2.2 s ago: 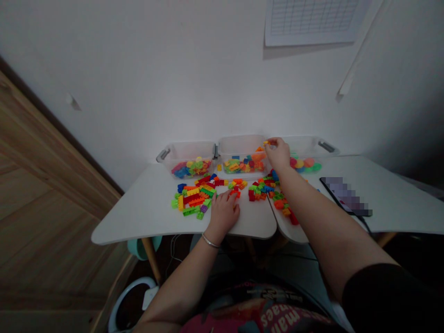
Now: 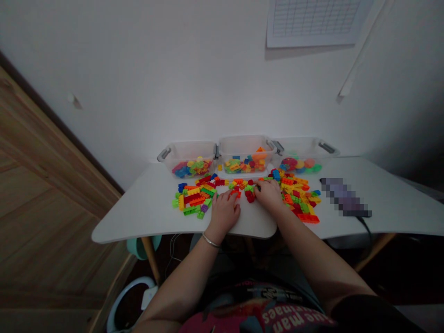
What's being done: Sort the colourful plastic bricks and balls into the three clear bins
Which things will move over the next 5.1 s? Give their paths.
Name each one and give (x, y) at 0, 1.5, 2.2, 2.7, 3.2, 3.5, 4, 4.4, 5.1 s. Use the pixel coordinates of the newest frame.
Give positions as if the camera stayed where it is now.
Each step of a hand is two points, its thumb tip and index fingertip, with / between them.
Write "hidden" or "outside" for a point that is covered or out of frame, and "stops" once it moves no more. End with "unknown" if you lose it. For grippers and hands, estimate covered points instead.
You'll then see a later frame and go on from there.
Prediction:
small light green brick: hidden hidden (206, 155) (196, 155) hidden hidden hidden hidden hidden
left hand: (236, 204)/(238, 194) (235, 199)/(239, 193) (205, 157)/(206, 152) (195, 156)/(193, 156) (198, 157)/(197, 158) (211, 165)/(210, 157) (244, 212)/(250, 203) (244, 204)/(248, 196) (242, 191)/(240, 186)
right hand: (256, 187)/(254, 183) (242, 198)/(238, 199) (246, 195)/(251, 186) (250, 196)/(250, 188) (253, 195)/(251, 189) (254, 194)/(252, 187) (255, 193)/(251, 190) (254, 191)/(250, 190) (249, 194)/(245, 189)

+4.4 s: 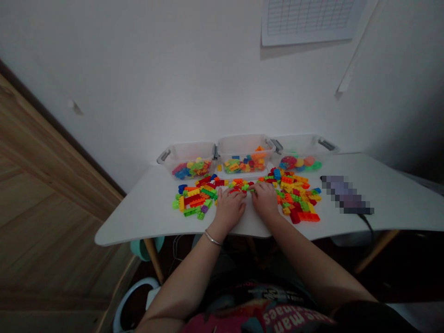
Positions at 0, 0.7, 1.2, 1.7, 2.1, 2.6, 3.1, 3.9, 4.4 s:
small light green brick: hidden hidden (190, 150) (195, 159) hidden hidden hidden hidden hidden
small light green brick: hidden hidden hidden hidden hidden hidden (246, 194) (247, 190) (237, 177)
left hand: (244, 204)/(248, 196) (241, 192)/(239, 187) (192, 153)/(189, 148) (195, 158)/(193, 157) (210, 167)/(203, 157) (245, 201)/(249, 195) (243, 197)/(246, 194) (243, 193)/(245, 187) (238, 180)/(237, 173)

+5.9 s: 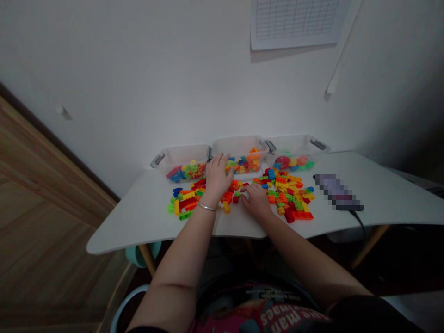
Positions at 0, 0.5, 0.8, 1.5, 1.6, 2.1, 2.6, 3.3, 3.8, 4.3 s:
small light green brick: hidden hidden hidden (245, 193) (245, 193) (254, 158) (250, 149) hidden hidden hidden
small blue brick: hidden hidden hidden hidden hidden hidden hidden (259, 188) (252, 188) (245, 188)
left hand: (230, 169)/(228, 156) (235, 200)/(236, 196) (235, 201)/(235, 197) (239, 209)/(236, 193) stops
right hand: (244, 196)/(240, 193) (243, 199)/(233, 192) (243, 199)/(238, 195) (245, 194)/(242, 190) (245, 194)/(243, 190) (253, 161)/(256, 156) (251, 151)/(252, 149) (255, 186)/(259, 176) (240, 199)/(241, 186) (247, 195)/(248, 186)

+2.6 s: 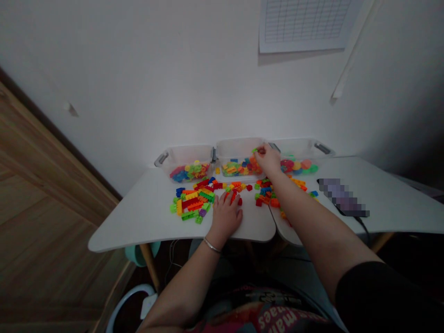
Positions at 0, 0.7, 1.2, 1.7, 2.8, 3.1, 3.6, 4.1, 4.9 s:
small light green brick: hidden hidden hidden hidden hidden hidden hidden (261, 186) (223, 172)
small blue brick: hidden (263, 190) (256, 190) (249, 189) (241, 191) stops
right hand: (256, 152)/(257, 151) (259, 188)/(263, 178) (244, 200)/(244, 188) (251, 196)/(252, 187) (247, 192)/(247, 182) (267, 191)/(270, 188) (272, 192)/(271, 190) (258, 186)/(257, 182) (239, 206)/(234, 203)

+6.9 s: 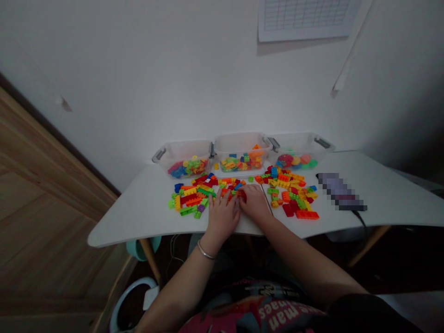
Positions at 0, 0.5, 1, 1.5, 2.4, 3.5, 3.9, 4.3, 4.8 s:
small orange brick: hidden hidden (245, 193) (259, 152) (254, 152) hidden hidden hidden hidden
orange square brick: hidden hidden hidden (254, 195) (254, 195) (253, 196) (253, 196) (261, 168) (258, 144)
right hand: (242, 197)/(237, 191) (238, 194)/(238, 190) (241, 193)/(240, 190) (257, 154)/(260, 152) (256, 153)/(255, 149) (256, 199)/(247, 191) (256, 199)/(249, 191) (258, 172)/(263, 166) (258, 148)/(261, 143)

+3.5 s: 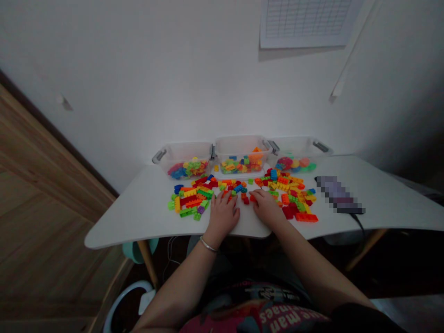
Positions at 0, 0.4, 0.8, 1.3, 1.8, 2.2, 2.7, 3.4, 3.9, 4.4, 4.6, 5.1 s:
orange square brick: (253, 198) (253, 198) (261, 171) (259, 147) (258, 152) hidden hidden hidden hidden hidden hidden hidden
small red brick: (246, 200) (246, 200) (246, 200) (246, 200) (246, 200) (246, 200) (246, 199) (248, 199) (250, 195) (263, 149) (260, 146) (255, 150)
right hand: (256, 201)/(248, 193) (256, 201)/(249, 193) (258, 174)/(264, 168) (258, 150)/(262, 146) (256, 153)/(256, 148) (260, 162)/(258, 156) (243, 201)/(239, 192) (247, 200)/(244, 195) (251, 197)/(247, 191) (261, 153)/(264, 148) (259, 149)/(261, 145) (254, 150)/(256, 147)

